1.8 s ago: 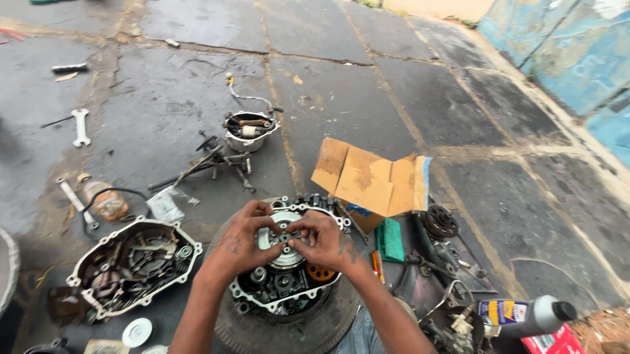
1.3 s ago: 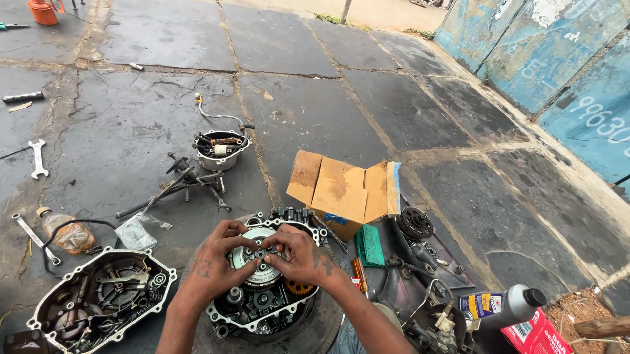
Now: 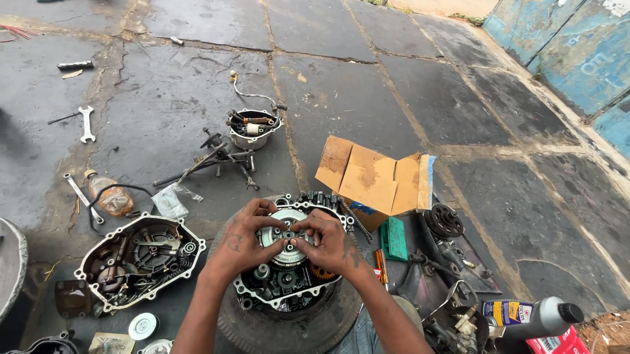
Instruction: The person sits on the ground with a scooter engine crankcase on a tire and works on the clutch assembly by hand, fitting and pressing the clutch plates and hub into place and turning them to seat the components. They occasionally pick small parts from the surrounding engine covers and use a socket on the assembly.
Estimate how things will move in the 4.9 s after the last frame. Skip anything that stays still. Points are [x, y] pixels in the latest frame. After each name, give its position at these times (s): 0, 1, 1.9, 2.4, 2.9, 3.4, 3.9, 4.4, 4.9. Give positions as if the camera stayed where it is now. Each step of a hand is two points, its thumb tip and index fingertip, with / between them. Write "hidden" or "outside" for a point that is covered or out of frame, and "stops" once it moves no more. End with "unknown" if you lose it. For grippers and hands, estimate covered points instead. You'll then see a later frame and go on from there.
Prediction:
left hand: [285, 243]/[285, 229] [287, 246]/[283, 230] [286, 227]/[283, 223] [286, 230]/[281, 226] [284, 244]/[284, 228] [285, 244]/[286, 228] [283, 241]/[284, 222] [285, 239]/[285, 224] [287, 246]/[285, 229]
right hand: [293, 242]/[293, 229] [297, 240]/[293, 229] [291, 229]/[292, 220] [291, 242]/[288, 223] [293, 242]/[289, 227] [295, 242]/[290, 229] [294, 240]/[291, 229] [297, 238]/[292, 225] [298, 244]/[294, 229]

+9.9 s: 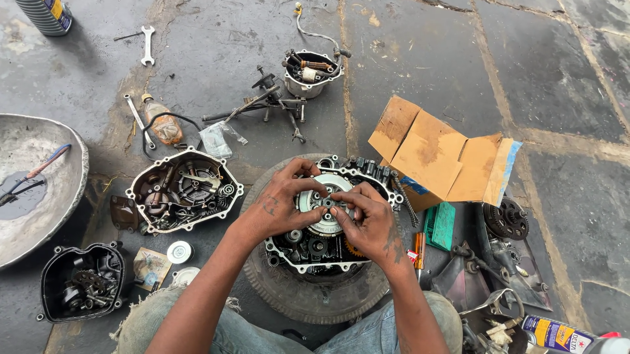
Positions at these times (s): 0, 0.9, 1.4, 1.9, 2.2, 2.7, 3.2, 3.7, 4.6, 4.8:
right hand: [333, 211]/[333, 196] [334, 210]/[332, 195] [335, 209]/[329, 193] [335, 209]/[333, 195] [335, 208]/[332, 195] [335, 209]/[332, 197] [334, 209]/[331, 194] [336, 209]/[332, 195] [320, 232]/[330, 195] [317, 232]/[328, 195]

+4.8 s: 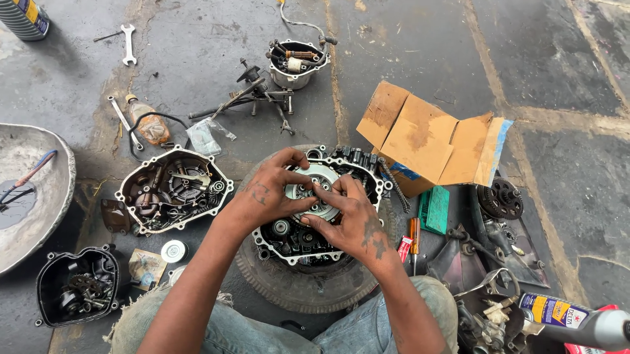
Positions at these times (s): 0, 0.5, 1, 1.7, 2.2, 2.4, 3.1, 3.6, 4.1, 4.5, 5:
round silver clutch hub assembly: [315, 193] [315, 192] [314, 192] [315, 193] [315, 192] [315, 192] [315, 194] [315, 191] [327, 210] [339, 219] [316, 185]
left hand: [312, 201]/[314, 183] [313, 202]/[311, 186] [309, 202]/[316, 182] [313, 202]/[312, 184] [312, 201]/[313, 185] [311, 201]/[311, 186] [310, 204]/[317, 182] [309, 202]/[311, 180] [318, 207]/[312, 204] [318, 223]/[317, 225] [311, 196]/[310, 174]
right hand: [305, 223]/[315, 185] [310, 221]/[320, 190] [307, 225]/[319, 188] [306, 227]/[319, 187] [306, 228]/[321, 185] [306, 227]/[320, 188] [317, 217]/[324, 185] [324, 212]/[327, 188] [334, 227]/[337, 204] [338, 228]/[344, 206] [325, 201]/[331, 181]

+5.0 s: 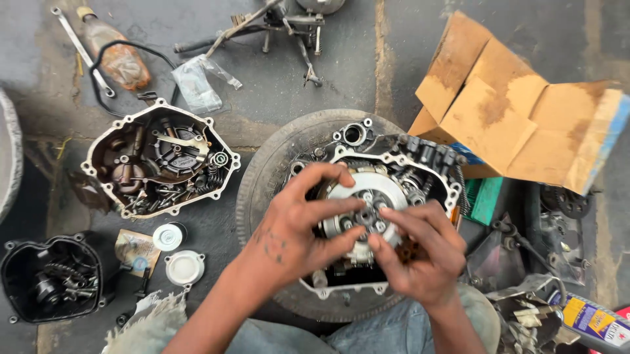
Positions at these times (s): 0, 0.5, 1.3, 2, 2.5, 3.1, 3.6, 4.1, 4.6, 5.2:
left hand: [360, 236]/[361, 203] [356, 225]/[359, 196] [352, 226]/[353, 202] [358, 224]/[366, 200] [356, 220]/[364, 200] [356, 221]/[358, 198] [359, 223]/[359, 198] [354, 220]/[358, 201] [353, 227]/[363, 202] [357, 226]/[364, 201]
right hand: [374, 234]/[387, 208] [420, 269]/[417, 251] [368, 220]/[368, 198] [367, 218]/[372, 197] [365, 215]/[372, 199] [366, 217]/[366, 194] [366, 218]/[371, 199] [365, 218]/[371, 201] [369, 220]/[373, 207] [370, 216]/[375, 206]

